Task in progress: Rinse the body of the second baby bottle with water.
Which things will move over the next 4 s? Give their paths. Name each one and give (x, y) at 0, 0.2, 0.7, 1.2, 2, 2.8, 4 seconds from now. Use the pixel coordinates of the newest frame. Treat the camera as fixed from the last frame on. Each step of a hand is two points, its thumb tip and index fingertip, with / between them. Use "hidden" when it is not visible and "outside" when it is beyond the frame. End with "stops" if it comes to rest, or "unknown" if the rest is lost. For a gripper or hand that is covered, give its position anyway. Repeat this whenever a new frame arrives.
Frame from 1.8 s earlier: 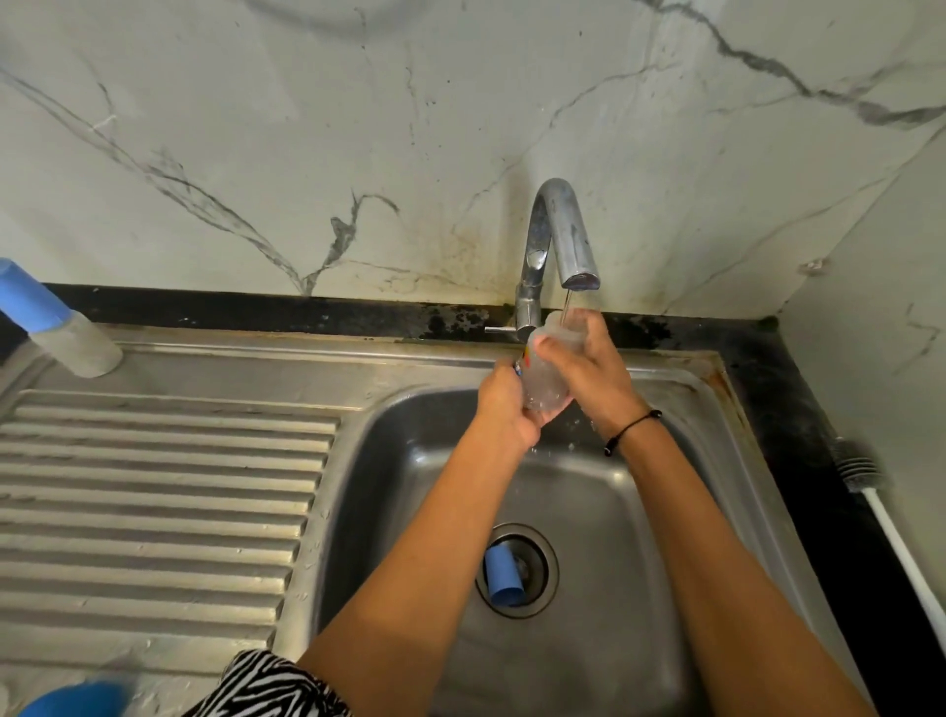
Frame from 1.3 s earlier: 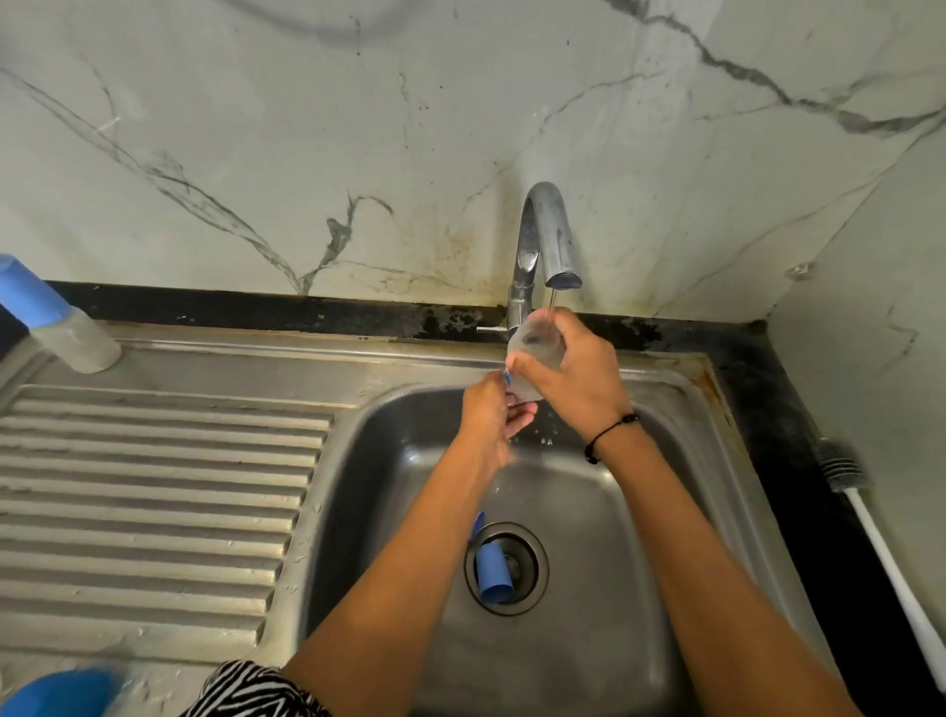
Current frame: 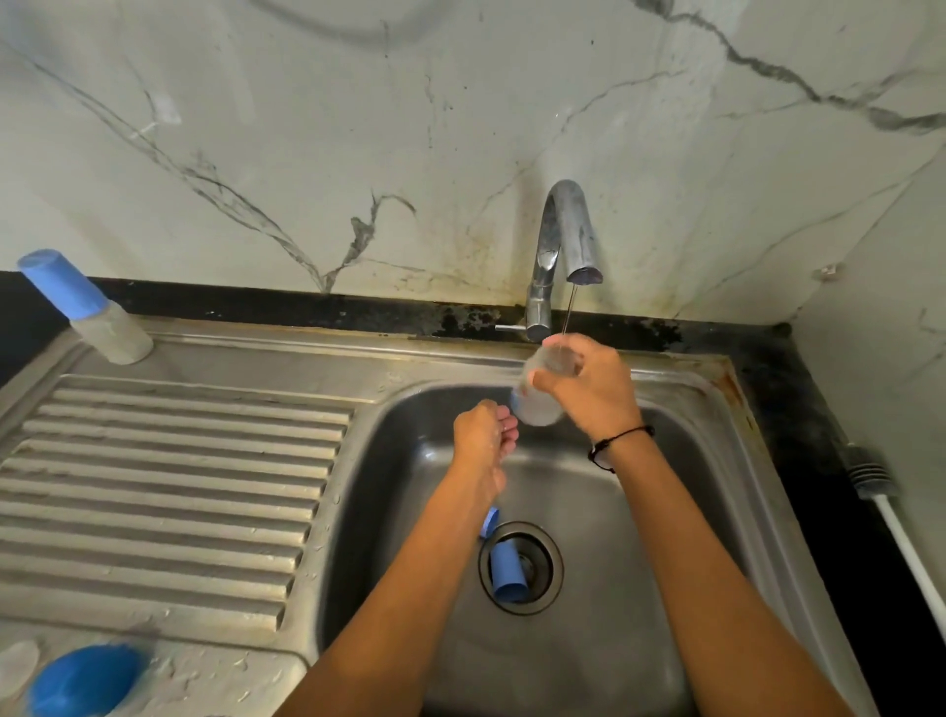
clear plastic baby bottle body: (542, 384) (553, 384) (557, 358) (543, 422) (550, 384) (535, 400) (532, 408)
left hand: (491, 409)/(515, 412) (500, 410)/(522, 411) (490, 413)/(511, 415) (499, 412)/(516, 411) (505, 408)/(519, 406) (516, 356)/(532, 366) (511, 379)/(529, 375)
right hand: (535, 374)/(542, 343) (535, 376)/(541, 344) (541, 356)/(563, 323) (527, 389)/(542, 365) (535, 377)/(553, 349) (542, 371)/(517, 391) (522, 371)/(545, 347)

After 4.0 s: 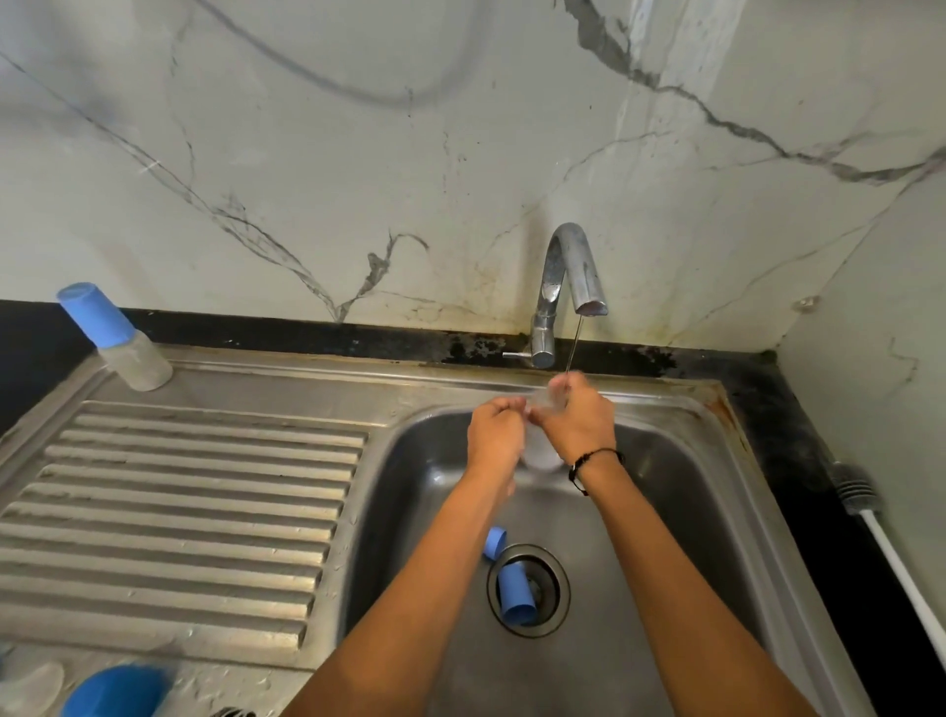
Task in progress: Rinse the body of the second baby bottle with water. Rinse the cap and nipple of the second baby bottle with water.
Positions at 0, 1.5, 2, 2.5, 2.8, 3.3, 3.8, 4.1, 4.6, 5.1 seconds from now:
clear plastic baby bottle body: (541, 430) (532, 413) (457, 505) (55, 460) outside outside outside outside outside hidden
left hand: (520, 403)/(537, 399) (516, 395)/(519, 401) (377, 474)/(389, 483) outside outside outside outside outside (133, 487)/(133, 499) (498, 590)/(506, 599)
right hand: (531, 395)/(552, 373) (560, 410)/(565, 386) (440, 511)/(469, 482) (24, 485)/(99, 431) outside outside outside outside (149, 524)/(205, 481) (532, 593)/(543, 570)

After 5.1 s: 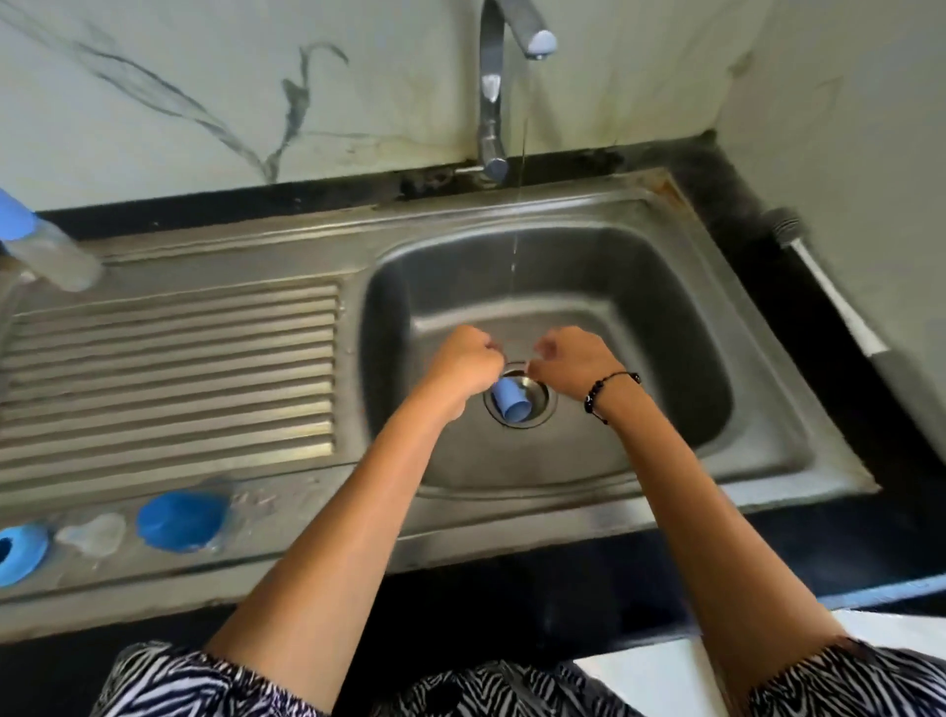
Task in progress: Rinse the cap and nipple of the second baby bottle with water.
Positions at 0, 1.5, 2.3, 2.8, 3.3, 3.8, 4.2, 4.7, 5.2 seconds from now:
small periwinkle-blue bottle collar ring: hidden (496, 298) (516, 159) (522, 143) (520, 146) (514, 155) (514, 163) (524, 152) (524, 162)
left hand: (498, 366)/(506, 370) (485, 302)/(492, 304) (498, 142)/(530, 151) (509, 136)/(539, 151) (506, 127)/(532, 161) (491, 134)/(525, 153) (493, 140)/(533, 160) (505, 144)/(528, 151) (509, 153)/(527, 146)
right hand: (528, 362)/(533, 349) (492, 306)/(496, 294) (529, 140)/(535, 166) (522, 151)/(515, 154) (510, 146)/(509, 149) (518, 177)/(511, 159) (508, 174)/(508, 162) (523, 171)/(517, 160) (517, 181)/(516, 176)

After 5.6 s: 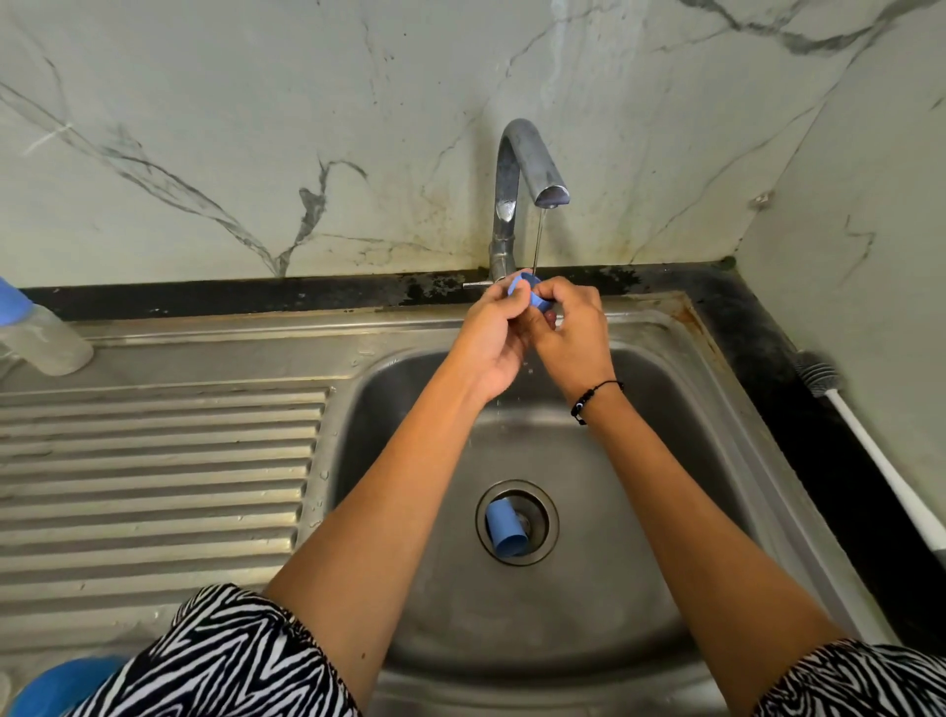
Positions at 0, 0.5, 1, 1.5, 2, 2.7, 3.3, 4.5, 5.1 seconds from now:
small periwinkle-blue bottle collar ring: (531, 291) (528, 291) (528, 277) (537, 275) (529, 269) (545, 265) (511, 277) (530, 297) (523, 323)
left hand: (523, 287)/(537, 283) (501, 266)/(537, 283) (515, 261)/(534, 260) (519, 257)/(540, 268) (514, 251)/(539, 262) (523, 240)/(547, 255) (510, 263)/(529, 272) (523, 315)/(518, 266) (508, 330)/(515, 297)
right hand: (522, 306)/(524, 298) (519, 300)/(523, 298) (529, 292)/(520, 282) (540, 288)/(531, 280) (523, 276)/(522, 272) (521, 253)/(521, 253) (512, 284)/(497, 272) (519, 313)/(525, 283) (503, 319)/(528, 339)

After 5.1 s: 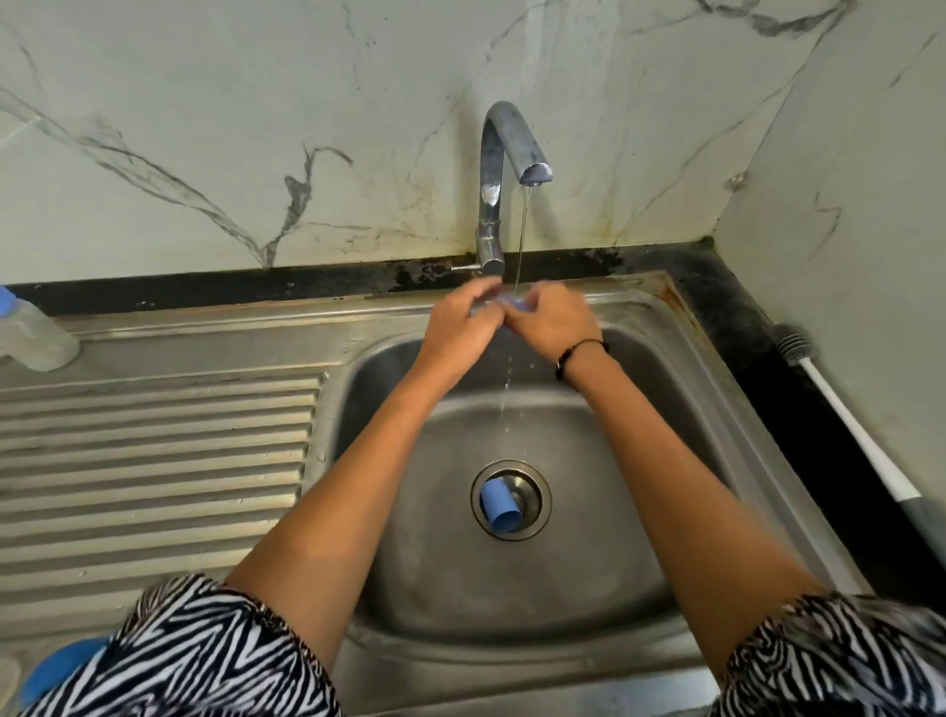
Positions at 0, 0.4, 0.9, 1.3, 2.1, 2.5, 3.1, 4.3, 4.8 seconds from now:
small periwinkle-blue bottle collar ring: (511, 302) (508, 323) (491, 362) (437, 340) (108, 420) outside outside stops
tall periwinkle-blue bottle cap: (500, 504) (500, 504) (500, 504) (500, 504) (500, 504) (500, 504) (500, 504) (496, 512) (494, 471)
left hand: (497, 310)/(503, 278) (474, 328)/(488, 299) (457, 356)/(463, 315) (391, 376)/(404, 329) outside/(4, 427) outside outside (477, 492)/(488, 486) (460, 459)/(471, 452)
right hand: (492, 300)/(517, 319) (487, 326)/(512, 335) (475, 349)/(499, 353) (413, 346)/(442, 346) (54, 439)/(82, 411) outside (46, 481)/(41, 428) (496, 504)/(498, 482) (493, 478)/(485, 454)

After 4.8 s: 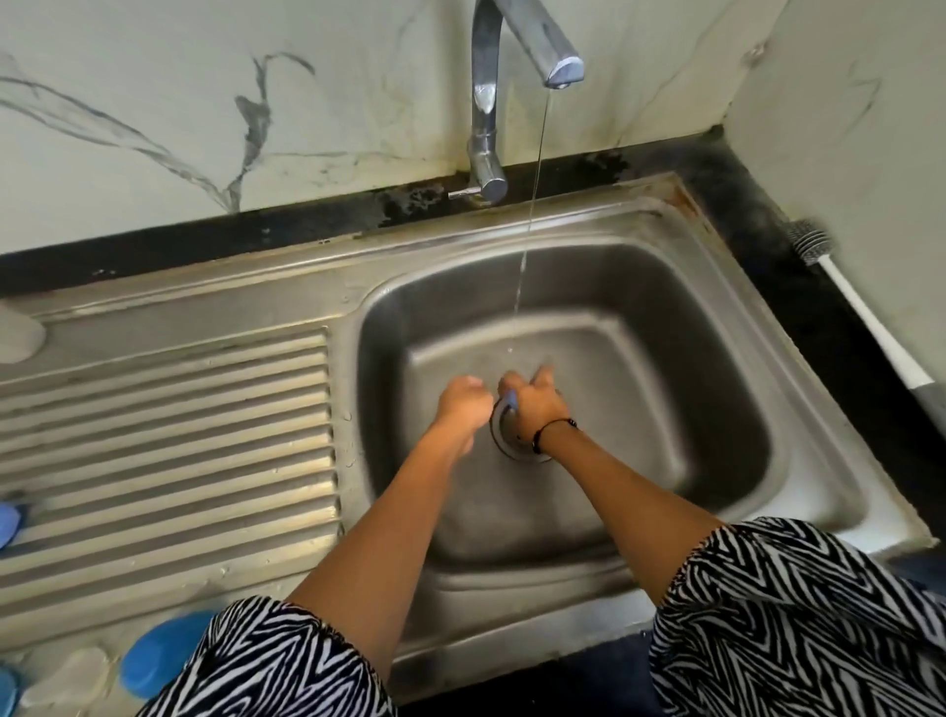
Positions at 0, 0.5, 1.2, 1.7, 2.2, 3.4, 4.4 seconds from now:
tall periwinkle-blue bottle cap: (511, 401) (518, 292) (520, 267) (525, 256) (535, 239) (520, 229) (509, 227)
left hand: (481, 396)/(489, 386) (497, 311)/(502, 266) (492, 289)/(501, 279) (502, 273)/(518, 271) (502, 267)/(517, 265) (492, 258)/(511, 260) (493, 196)/(502, 224)
right hand: (514, 408)/(502, 386) (497, 300)/(520, 270) (501, 270)/(522, 247) (508, 257)/(531, 231) (510, 251)/(534, 220) (505, 230)/(520, 209) (519, 195)/(517, 225)

